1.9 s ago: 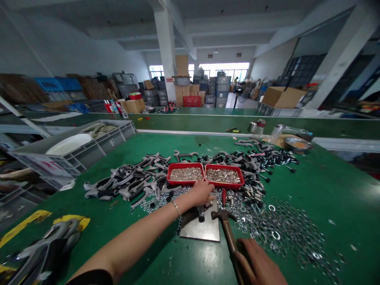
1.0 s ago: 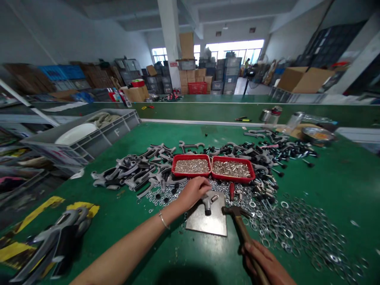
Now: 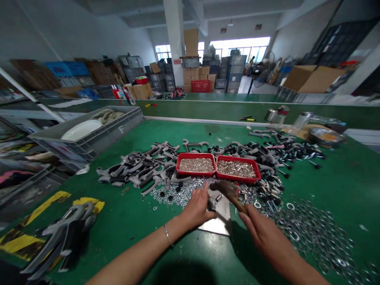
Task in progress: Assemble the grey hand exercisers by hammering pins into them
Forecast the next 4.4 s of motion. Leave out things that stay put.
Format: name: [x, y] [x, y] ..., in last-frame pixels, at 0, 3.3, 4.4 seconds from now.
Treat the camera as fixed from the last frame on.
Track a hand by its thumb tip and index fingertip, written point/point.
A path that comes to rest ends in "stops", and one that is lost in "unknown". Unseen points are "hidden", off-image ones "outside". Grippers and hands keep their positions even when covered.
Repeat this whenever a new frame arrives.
wooden-handled hammer: [239, 205] [254, 221] [254, 221]
short grey exerciser handle with spring: [211, 205] [229, 249] [223, 262]
long hooked grey exerciser handle: [109, 179] [91, 160] [215, 238]
left hand: [215, 216]/[209, 183] [110, 163]/[110, 162] [220, 250]/[219, 243]
right hand: [239, 214]/[238, 218] [231, 232]/[227, 239] [226, 252]/[224, 255]

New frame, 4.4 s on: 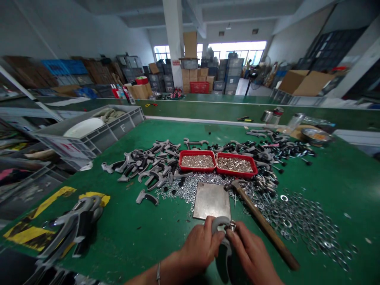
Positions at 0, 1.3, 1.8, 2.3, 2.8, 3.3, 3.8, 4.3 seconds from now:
wooden-handled hammer: [256, 215] [256, 215] [256, 215] [256, 215] [256, 215] [256, 215] [249, 206] [239, 205]
short grey exerciser handle with spring: [225, 244] [214, 204] stops
long hooked grey exerciser handle: [217, 224] [207, 197] [207, 197] [207, 197] [210, 191] [211, 188] [213, 194] [213, 195]
left hand: [223, 232]/[221, 228] [227, 163]/[225, 165] [224, 161]/[226, 161] [203, 182]/[203, 181] [211, 195]/[210, 198] [213, 197]/[214, 200] [213, 214]/[217, 201] [211, 214]/[217, 201]
right hand: [228, 232]/[226, 236] [232, 164]/[231, 163] [228, 177]/[230, 181] [222, 185]/[222, 191] [220, 189]/[221, 192] [222, 190]/[221, 191] [242, 199]/[244, 199] [238, 205]/[239, 209]

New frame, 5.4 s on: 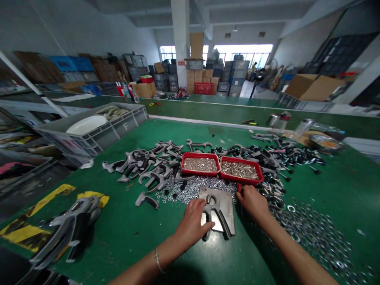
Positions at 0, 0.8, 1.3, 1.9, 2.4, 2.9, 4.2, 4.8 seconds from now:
left hand: [211, 223]/[209, 203] [193, 162]/[195, 164] [194, 162]/[195, 162] [212, 205]/[210, 206] [212, 205]/[210, 206] [213, 206]/[210, 208] [197, 163]/[196, 163] [196, 162]/[198, 162]
right hand: [238, 190]/[242, 192] [219, 170]/[221, 173] [213, 162]/[212, 163] [217, 206]/[216, 208] [215, 209]/[214, 213] [217, 210]/[214, 212] [224, 197]/[223, 200] [218, 201]/[218, 205]

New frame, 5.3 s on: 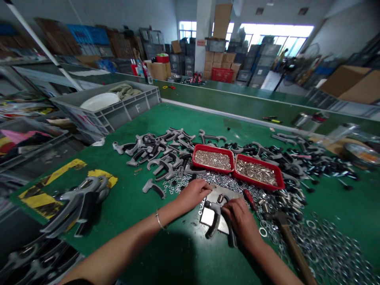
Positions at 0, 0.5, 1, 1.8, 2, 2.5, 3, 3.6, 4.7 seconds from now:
wooden-handled hammer: [291, 241] [291, 241] [291, 241] [291, 241] [291, 241] [291, 241] [291, 241] [293, 231] [250, 216]
short grey exerciser handle with spring: [217, 209] [216, 210] [217, 208] [217, 209] [217, 210] [216, 210] [217, 209] [218, 218] [215, 207]
long hooked grey exerciser handle: [227, 213] [227, 210] [228, 210] [227, 199] [227, 197] [228, 206] [226, 207] stops
left hand: [210, 191]/[211, 193] [217, 193]/[218, 195] [220, 195]/[221, 198] [219, 200]/[220, 202] [218, 200]/[219, 202] [219, 189]/[220, 190] [219, 193]/[219, 195] [223, 223]/[225, 209] [219, 229]/[213, 224]
right hand: [225, 208]/[224, 209] [224, 209]/[224, 210] [226, 209]/[225, 213] [225, 206]/[222, 210] [224, 205]/[220, 211] [235, 208]/[232, 201] [256, 232]/[248, 228] [290, 238]/[288, 229] [249, 223]/[247, 233]

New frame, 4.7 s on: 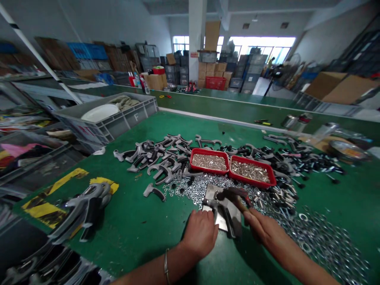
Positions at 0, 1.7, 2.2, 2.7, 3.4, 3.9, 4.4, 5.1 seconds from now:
wooden-handled hammer: [245, 210] [285, 247] stops
short grey exerciser handle: [153, 190] hidden hidden [194, 207] [201, 217] [212, 230] [209, 246] [214, 217]
metal coil spring: hidden hidden hidden hidden hidden hidden [223, 248] [239, 234]
black knob screw: hidden hidden hidden [307, 191] [225, 231] [223, 235] [221, 240] [229, 236]
right hand: [244, 216]/[243, 227] [284, 244]/[286, 253] [300, 194]/[300, 196] [308, 192]/[309, 197] [235, 226]/[233, 227] unknown

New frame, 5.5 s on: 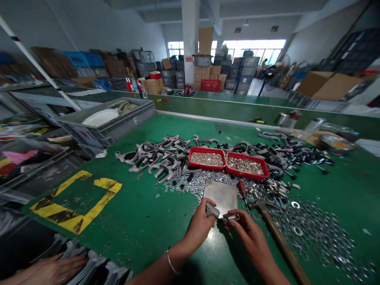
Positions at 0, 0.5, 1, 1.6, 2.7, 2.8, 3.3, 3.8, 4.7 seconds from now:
short grey exerciser handle: [213, 211] [214, 218] [197, 217] [211, 224] [226, 219] [226, 220] [225, 208] [228, 221] [221, 229]
metal coil spring: [233, 217] [228, 216] [198, 200] [209, 208] [224, 203] [224, 203] [220, 194] [223, 200] [219, 212]
black knob screw: [225, 222] [225, 224] [234, 272] [228, 261] hidden hidden hidden hidden hidden
black knob screw: hidden hidden hidden hidden hidden hidden [296, 179] [243, 222] [231, 228]
left hand: [214, 218]/[214, 207] [221, 224]/[217, 214] [202, 203]/[202, 209] [216, 212]/[219, 218] [231, 211]/[228, 213] [231, 208]/[229, 213] [228, 196]/[227, 203] [229, 205]/[231, 212] [223, 218]/[223, 221]
right hand: [231, 221]/[228, 216] [227, 217]/[227, 213] outside [233, 277]/[231, 282] [228, 229]/[223, 217] [236, 228]/[231, 214] [300, 170]/[302, 174] [248, 231]/[242, 222] [233, 227]/[225, 251]

